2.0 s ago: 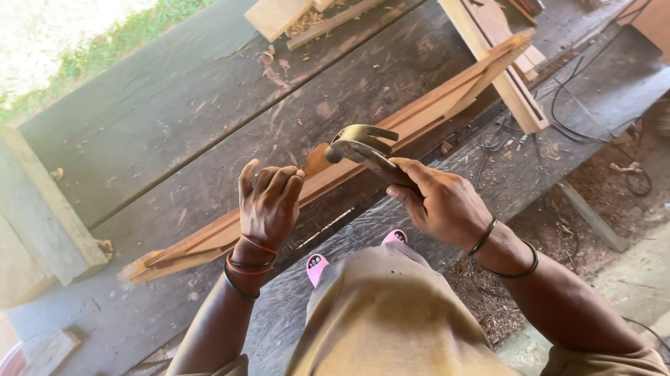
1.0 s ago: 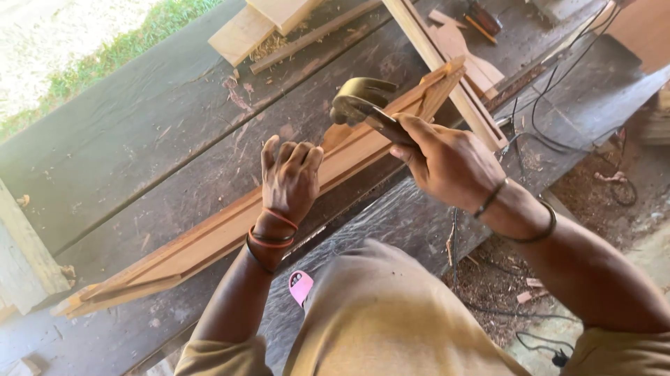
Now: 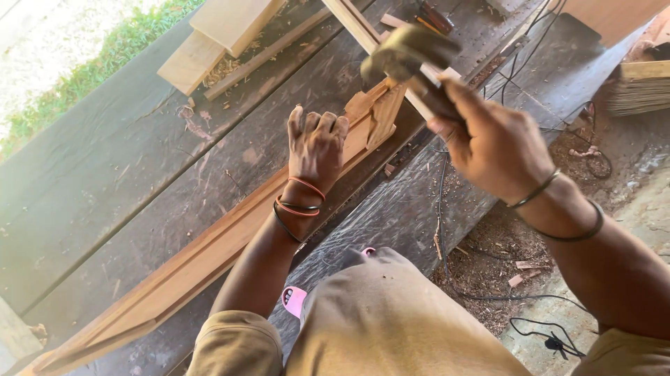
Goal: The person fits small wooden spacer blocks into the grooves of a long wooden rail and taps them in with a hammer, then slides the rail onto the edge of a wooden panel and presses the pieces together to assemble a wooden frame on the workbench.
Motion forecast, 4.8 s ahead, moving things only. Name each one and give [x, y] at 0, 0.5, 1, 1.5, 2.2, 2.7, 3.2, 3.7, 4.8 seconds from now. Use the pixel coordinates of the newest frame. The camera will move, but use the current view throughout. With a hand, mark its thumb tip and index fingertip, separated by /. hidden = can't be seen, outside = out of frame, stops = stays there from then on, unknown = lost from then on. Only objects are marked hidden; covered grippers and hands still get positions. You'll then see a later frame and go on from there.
claw hammer: [431, 92] [413, 86] [410, 83] [414, 85] [424, 82] [447, 143] [479, 181] [481, 124] [477, 141]
small wooden wedge spacer: [353, 112] [353, 109] [350, 110] [354, 116] [355, 112] [351, 107] [347, 101] [357, 106] [352, 96]
left hand: [338, 131]/[341, 126] [334, 135]/[340, 128] [333, 137]/[339, 130] [337, 139]/[342, 131] [338, 140]/[343, 131] [337, 127]/[333, 127] [338, 115]/[328, 116] [348, 118]/[342, 118] [343, 108]/[339, 111]
right hand: [434, 122]/[439, 90] [419, 114]/[424, 89] [419, 113]/[426, 83] [423, 109]/[427, 79] [421, 111]/[429, 84] [442, 149]/[442, 140] [461, 185]/[471, 182] [459, 138]/[466, 130] [461, 149]/[466, 142]

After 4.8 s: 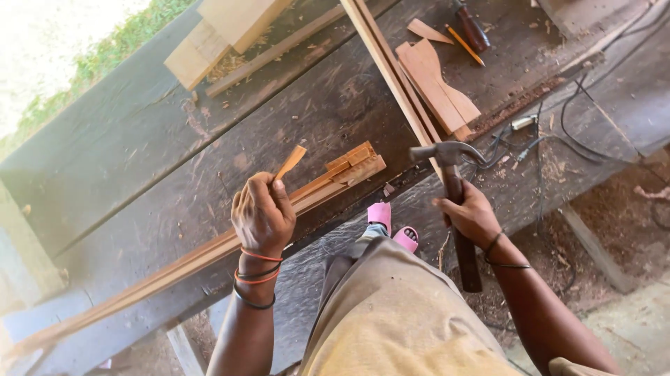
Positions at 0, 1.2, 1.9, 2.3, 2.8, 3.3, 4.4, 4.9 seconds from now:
claw hammer: [454, 193] [425, 143] [318, 231] [299, 249] [320, 250] [286, 285] [288, 295] [288, 292]
small wooden wedge spacer: [290, 163] [252, 234] [106, 371] outside outside [180, 320] [180, 314] [178, 313]
wooden panel with partial frame: [204, 256] [261, 255] outside outside outside outside outside outside
left hand: [277, 178]/[272, 181] [227, 270]/[223, 273] outside outside outside [153, 334]/[142, 325] [153, 331]/[134, 329] [152, 332]/[133, 328]
right hand: [434, 200]/[443, 191] [401, 144]/[402, 142] [283, 247]/[289, 236] [263, 266]/[265, 257] [287, 271]/[294, 269] [249, 313]/[259, 311] [254, 316]/[259, 314] [258, 306]/[261, 306]

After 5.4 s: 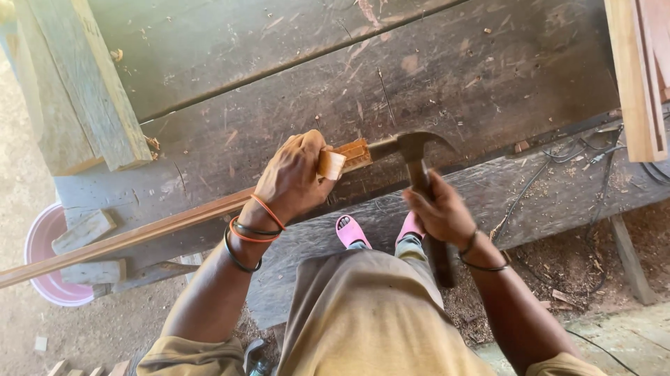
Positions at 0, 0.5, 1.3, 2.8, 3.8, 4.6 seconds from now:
claw hammer: [421, 188] [422, 185] [488, 139] [502, 74] [502, 74] hidden
small wooden wedge spacer: [331, 165] [325, 167] [395, 214] [425, 92] stops
wooden panel with partial frame: [159, 227] [161, 235] [197, 220] stops
long grooved wooden rail: [631, 52] [631, 52] [631, 52] outside [323, 69] [75, 260]
left hand: [336, 167]/[319, 155] [332, 168]/[316, 157] [402, 227]/[389, 221] [404, 243]/[393, 242] [207, 353]/[199, 348] outside
right hand: [424, 182]/[424, 182] [409, 189]/[413, 188] [475, 143]/[483, 133] [605, 38]/[609, 28] [439, 53]/outside [310, 155]/[287, 129]

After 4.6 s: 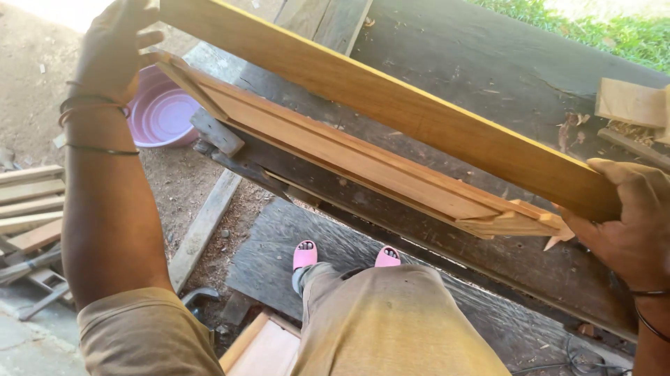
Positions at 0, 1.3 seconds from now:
long grooved wooden rail: [387, 101] [333, 86]
left hand: outside/[145, 1] [191, 44]/[193, 23]
right hand: [566, 199]/[603, 173] [516, 170]/[533, 133]

